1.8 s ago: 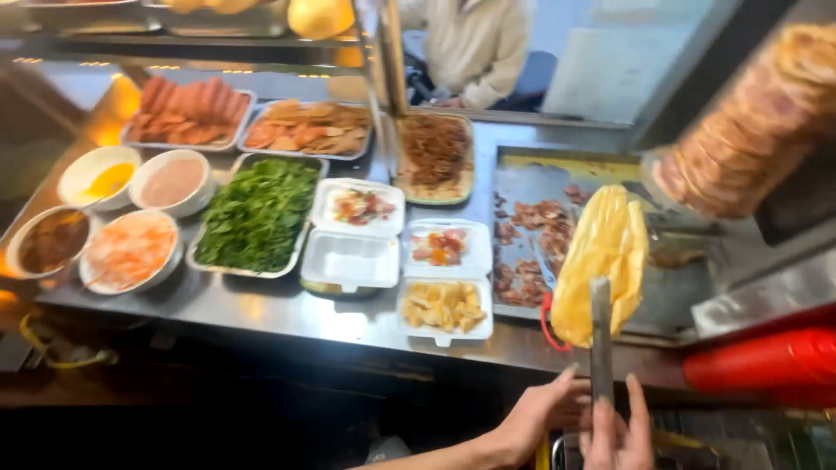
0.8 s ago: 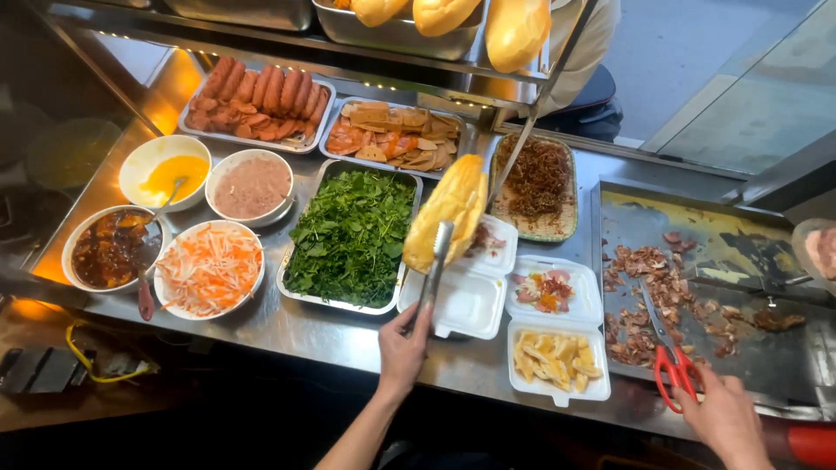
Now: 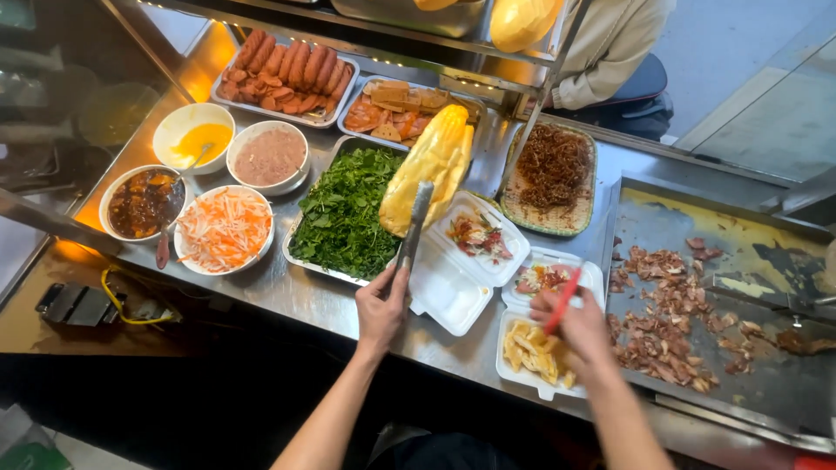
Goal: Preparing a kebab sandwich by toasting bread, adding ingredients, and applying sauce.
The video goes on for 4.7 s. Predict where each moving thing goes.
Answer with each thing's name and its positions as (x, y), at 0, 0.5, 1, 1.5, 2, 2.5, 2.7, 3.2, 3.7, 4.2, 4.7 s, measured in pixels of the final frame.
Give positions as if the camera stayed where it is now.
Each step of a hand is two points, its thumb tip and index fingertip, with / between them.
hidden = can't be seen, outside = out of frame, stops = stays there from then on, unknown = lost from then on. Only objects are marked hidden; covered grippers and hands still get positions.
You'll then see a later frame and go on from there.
flat toasted baguette: (427, 170) (423, 181) (450, 236) (475, 245) (456, 242) (454, 252) (457, 252) (461, 256) (415, 229) (418, 279) (392, 269)
metal tongs: (409, 244) (416, 257) (373, 271) (386, 255) (416, 223) (421, 225) (420, 224) (418, 229) (370, 234) (376, 283) (356, 279)
red-handled scissors: (564, 298) (526, 237) (642, 320) (611, 318) (544, 333) (509, 319) (505, 310) (509, 311) (536, 351) (477, 351) (472, 360)
left hand: (411, 273)/(407, 264) (415, 280)/(419, 271) (349, 287)/(363, 286) (351, 267)/(358, 279) (395, 243)/(409, 245) (396, 244)/(395, 263) (398, 239)/(406, 254) (402, 239)/(402, 260) (362, 251)/(373, 256) (366, 297)/(379, 303) (350, 291)/(360, 291)
right hand: (542, 293)/(560, 287) (499, 261)/(530, 246) (668, 354)/(639, 317) (622, 343)/(598, 332) (546, 356)/(531, 331) (509, 338)/(511, 350) (503, 325)/(521, 350) (504, 329)/(527, 348) (536, 370)/(513, 358) (466, 356)/(453, 359) (464, 362)/(447, 370)

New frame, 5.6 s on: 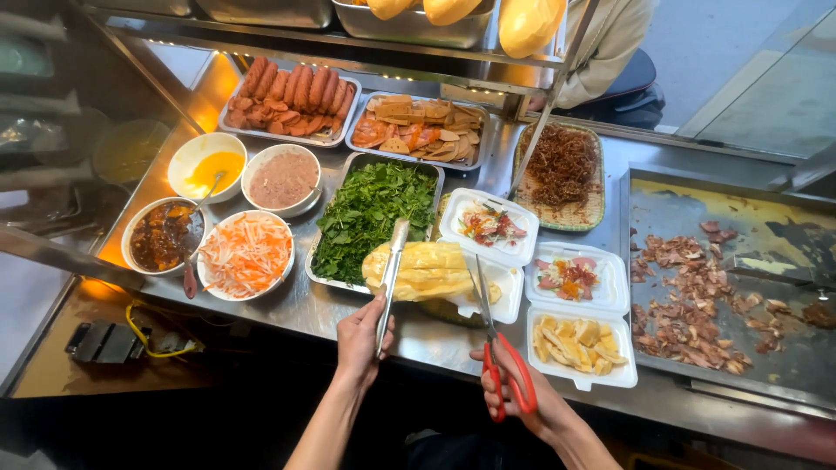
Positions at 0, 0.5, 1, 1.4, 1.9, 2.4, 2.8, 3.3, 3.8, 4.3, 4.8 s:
flat toasted baguette: (418, 270) (438, 274) (418, 273) (429, 265) (421, 279) (453, 264) (454, 273) (425, 259) (436, 265) (438, 276) (430, 261)
metal tongs: (389, 285) (411, 285) (394, 286) (407, 280) (403, 292) (440, 277) (441, 285) (417, 275) (414, 278) (417, 290) (415, 279)
red-handled scissors: (494, 339) (497, 337) (481, 329) (488, 342) (471, 324) (508, 345) (505, 333) (497, 350) (486, 345) (478, 322) (478, 347)
left hand: (383, 297)/(393, 291) (404, 294)/(411, 313) (389, 291)/(396, 306) (401, 288)/(412, 290) (397, 295)/(402, 322) (432, 284)/(437, 305) (437, 288)/(438, 319) (412, 276)/(418, 303) (411, 278)/(422, 306) (413, 290)/(413, 326) (410, 284)/(419, 307)
right hand: (495, 340)/(470, 357) (495, 346)/(473, 353) (474, 335)/(459, 351) (482, 350)/(466, 364) (470, 331)/(453, 341) (506, 356)/(485, 360) (501, 338)/(480, 352) (495, 363)/(475, 366) (480, 353)/(461, 362) (480, 325)/(457, 338) (475, 360)/(456, 362)

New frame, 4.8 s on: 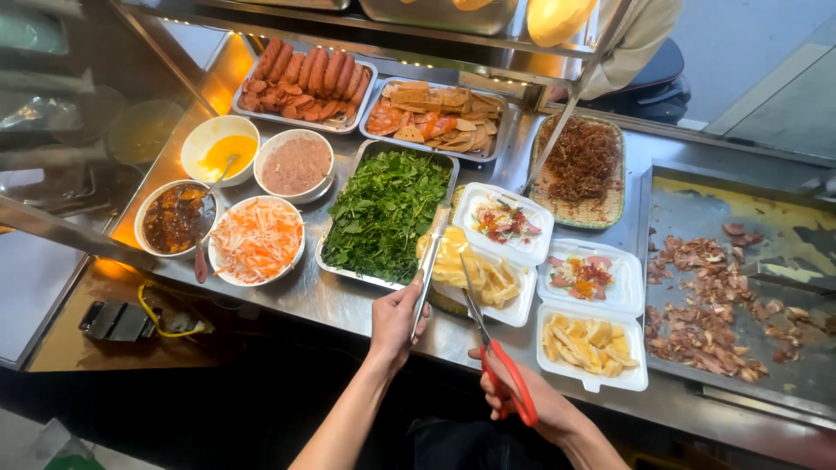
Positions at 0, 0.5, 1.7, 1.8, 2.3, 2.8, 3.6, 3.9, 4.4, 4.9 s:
flat toasted baguette: (443, 255) (451, 258) (509, 272) (506, 273) (490, 272) (488, 266) (496, 270) (491, 275) (464, 269) (468, 266)
metal tongs: (427, 272) (427, 276) (462, 277) (462, 282) (449, 283) (445, 285) (469, 314) (465, 321) (435, 314) (446, 313)
red-handled scissors: (489, 343) (481, 318) (568, 333) (565, 332) (559, 328) (535, 336) (519, 351) (514, 329) (504, 331) (499, 335)
left hand: (422, 276)/(429, 301) (425, 282)/(427, 323) (444, 282)/(443, 308) (442, 288)/(445, 305) (431, 290)/(432, 308) (430, 292)/(439, 285) (462, 322)/(471, 348) (459, 328)/(469, 357) (428, 322)/(442, 341) (439, 319)/(452, 338)
right hand: (486, 356)/(465, 357) (476, 326)/(457, 334) (570, 341)/(586, 369) (567, 338)/(582, 368) (559, 341)/(568, 362) (540, 353)/(519, 354) (513, 359)/(494, 366) (513, 335)/(494, 346) (500, 343)/(487, 354) (493, 348)/(478, 355)

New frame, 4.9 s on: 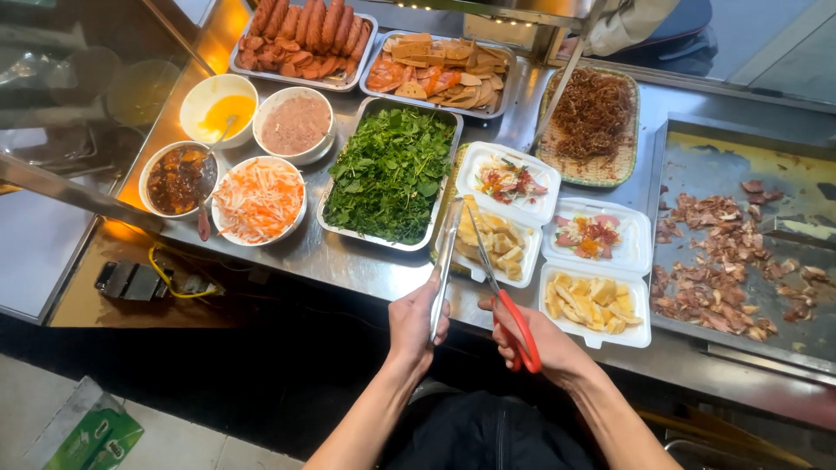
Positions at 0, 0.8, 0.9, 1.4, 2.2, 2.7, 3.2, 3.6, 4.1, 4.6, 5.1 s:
metal tongs: (444, 268) (446, 301) (441, 299) (420, 289) (398, 248) (597, 261) (710, 275) (703, 272) stops
red-handled scissors: (499, 292) (498, 277) (500, 278) (520, 301) (551, 302) (734, 327) (728, 279) stops
red squeeze bottle: hidden hidden hidden hidden hidden outside outside outside (687, 317) (745, 318) (789, 315)
left hand: (438, 275)/(451, 294) (439, 308)/(439, 349) (434, 306)/(432, 342) (404, 298)/(403, 320) (384, 251)/(346, 283) (599, 277)/(586, 287) (760, 300)/(712, 285) (549, 304)/(547, 321) (441, 302)/(446, 319) (434, 294)/(443, 303) (444, 293)/(454, 309)
right hand: (492, 304)/(478, 311) (488, 286)/(474, 296) (489, 284)/(478, 301) (520, 301)/(503, 326) (539, 319)/(542, 316) (710, 348)/(735, 337) outside outside (607, 316)/(648, 294) (660, 305)/(715, 274) (732, 304)/(802, 284)

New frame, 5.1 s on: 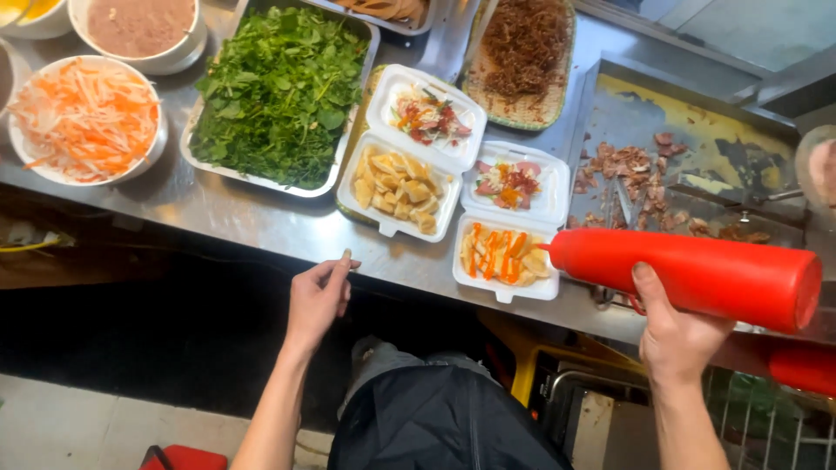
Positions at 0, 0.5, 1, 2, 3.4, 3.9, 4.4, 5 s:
red squeeze bottle: (684, 273) (687, 253) (536, 166) (585, 223) (792, 338) (737, 347) stops
red squeeze bottle: (803, 368) (803, 368) hidden hidden outside outside outside (577, 263)
left hand: (349, 254)/(363, 271) (324, 276)/(340, 281) (250, 233)/(274, 249) (265, 211)/(287, 224) outside/(833, 322) (444, 283)/(448, 285) (404, 284)/(412, 287) (447, 268)/(453, 262)
right hand: (644, 268)/(710, 250) (673, 253)/(713, 230) (441, 158)/(486, 129) (509, 195)/(568, 165) outside unknown

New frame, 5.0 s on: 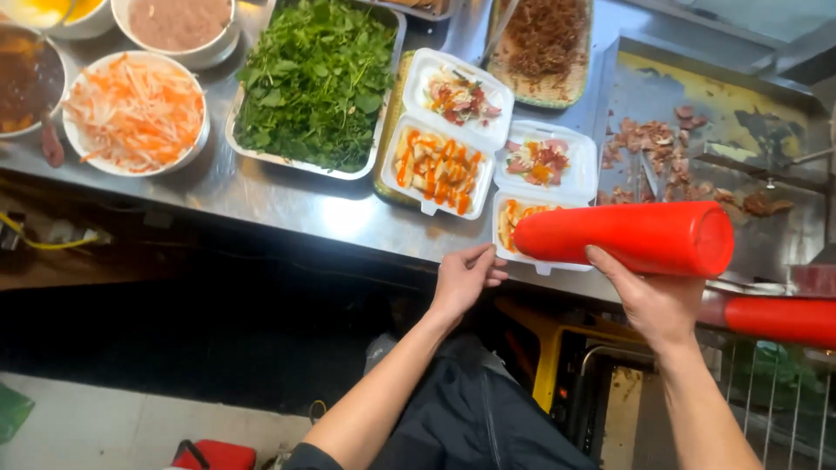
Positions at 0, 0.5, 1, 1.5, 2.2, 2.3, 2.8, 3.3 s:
red squeeze bottle: (624, 238) (655, 217) (685, 238) (709, 246) (518, 149) (511, 136) (547, 123) (578, 135)
left hand: (493, 250)/(495, 246) (490, 258)/(492, 253) (490, 259)/(490, 253) (493, 249)/(491, 245) (371, 179)/(374, 176) (365, 168)/(372, 168) (368, 162)/(380, 164) (366, 174)/(371, 172)
right hand: (595, 252)/(627, 229) (623, 228)/(657, 194) (656, 247)/(699, 218) (688, 237)/(732, 215) (496, 156)/(538, 125) (485, 136)/(529, 107) (522, 129)/(566, 104) (545, 145)/(593, 116)

